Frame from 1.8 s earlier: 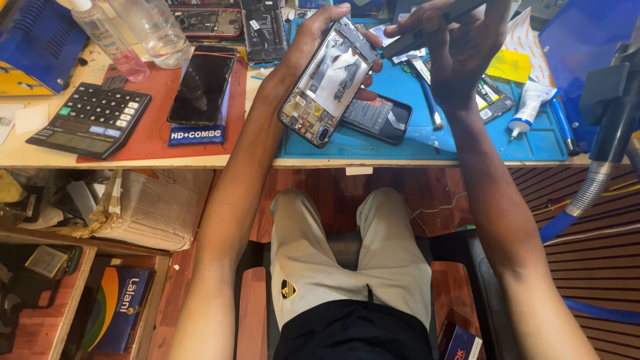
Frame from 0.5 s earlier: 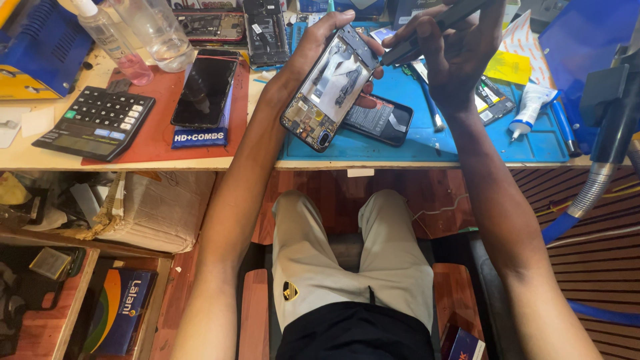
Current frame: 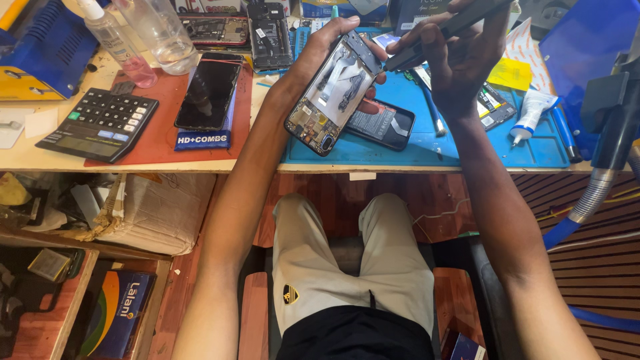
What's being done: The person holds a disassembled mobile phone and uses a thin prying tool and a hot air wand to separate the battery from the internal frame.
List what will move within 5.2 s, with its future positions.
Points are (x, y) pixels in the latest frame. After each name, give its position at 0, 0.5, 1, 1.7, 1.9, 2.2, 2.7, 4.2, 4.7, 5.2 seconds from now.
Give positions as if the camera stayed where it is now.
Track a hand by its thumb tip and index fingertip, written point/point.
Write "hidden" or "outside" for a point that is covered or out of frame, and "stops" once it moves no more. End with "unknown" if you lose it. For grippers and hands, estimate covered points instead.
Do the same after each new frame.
disassembled phone with exposed internals: (334, 93) (334, 95) (333, 92) (332, 94) (333, 93) (335, 95) (340, 110) (341, 92) stops
left hand: (349, 20)/(382, 57) (350, 20)/(384, 58) (349, 19)/(382, 56) (349, 22)/(381, 57) (350, 22)/(383, 56) (358, 24)/(388, 60) (388, 62)/(388, 85) (356, 12)/(391, 55) (356, 12)/(388, 55) (357, 13)/(386, 52)
right hand: (427, 26)/(457, 7) (426, 27)/(455, 9) (425, 25)/(457, 8) (432, 29)/outside (445, 28)/outside (453, 24)/outside (443, 22)/outside (442, 28)/outside (433, 28)/outside (419, 33)/outside

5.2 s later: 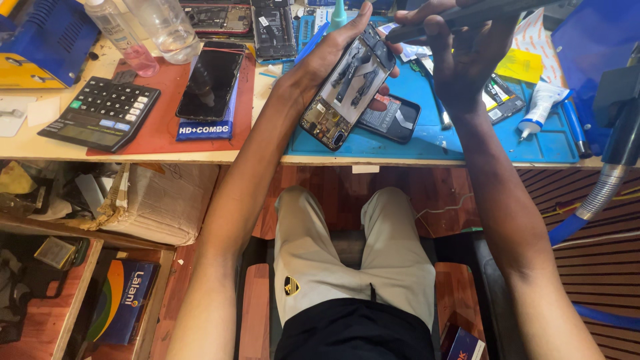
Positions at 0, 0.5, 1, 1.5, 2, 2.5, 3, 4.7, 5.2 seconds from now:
dark grey pen-shaped tool with thin tip: (474, 14) (476, 12) (477, 14) (477, 12) (477, 13) (476, 13) (476, 13) (459, 13) (459, 9)
left hand: (367, 0)/(395, 42) outside/(395, 45) outside/(399, 53) outside/(398, 53) outside/(398, 55) outside/(397, 55) outside/(397, 55) (373, 23)/(397, 34) (360, 13)/(394, 37)
right hand: (431, 22)/outside (434, 21)/outside (436, 20)/outside (437, 19)/outside (437, 18)/outside (437, 17)/outside (440, 19)/outside outside (450, 9)/outside

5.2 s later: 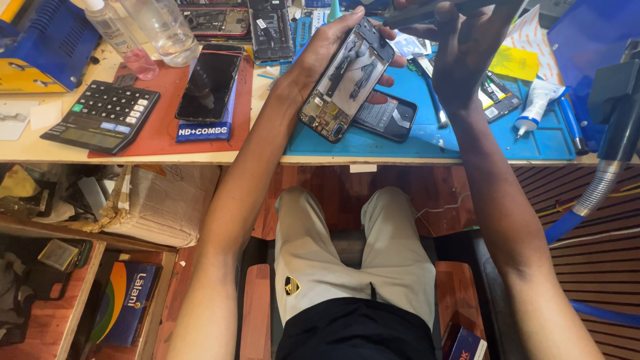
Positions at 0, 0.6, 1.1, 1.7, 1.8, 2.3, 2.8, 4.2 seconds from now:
dark grey pen-shaped tool with thin tip: (455, 6) (461, 9) (467, 9) (470, 16) stops
left hand: (356, 12)/(390, 36) (358, 0)/(396, 25) (364, 2)/(400, 44) outside/(396, 50) outside/(396, 49) outside/(396, 52) stops
right hand: (446, 6)/outside (457, 16)/outside (437, 27)/outside (427, 27)/outside (425, 27)/outside stops

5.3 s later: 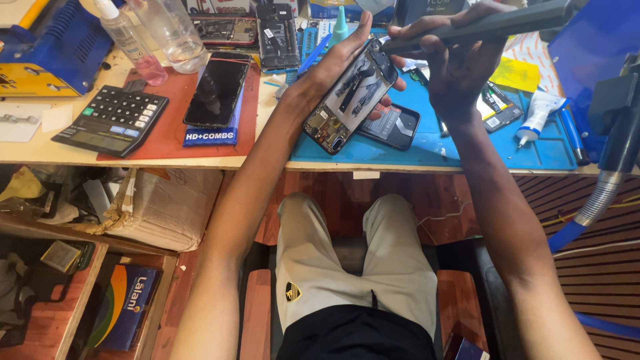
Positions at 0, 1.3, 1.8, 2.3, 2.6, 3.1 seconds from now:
disassembled phone with exposed internals: (351, 96) (350, 113) (349, 96) (358, 103) (359, 107) (339, 77)
dark grey pen-shaped tool with thin tip: (477, 29) (438, 37) (443, 40) (403, 58) (396, 57) (398, 70)
left hand: (365, 10)/(400, 66) (399, 88)/(402, 83) (368, 34)/(404, 52) (374, 38)/(397, 52) (375, 40)/(398, 60) (323, 14)/(368, 27)
right hand: (427, 40)/(462, 17) (450, 18)/(456, 11) (417, 44)/(432, 28) (383, 60)/(413, 33) (384, 54)/(418, 28) (397, 104)/(397, 60)

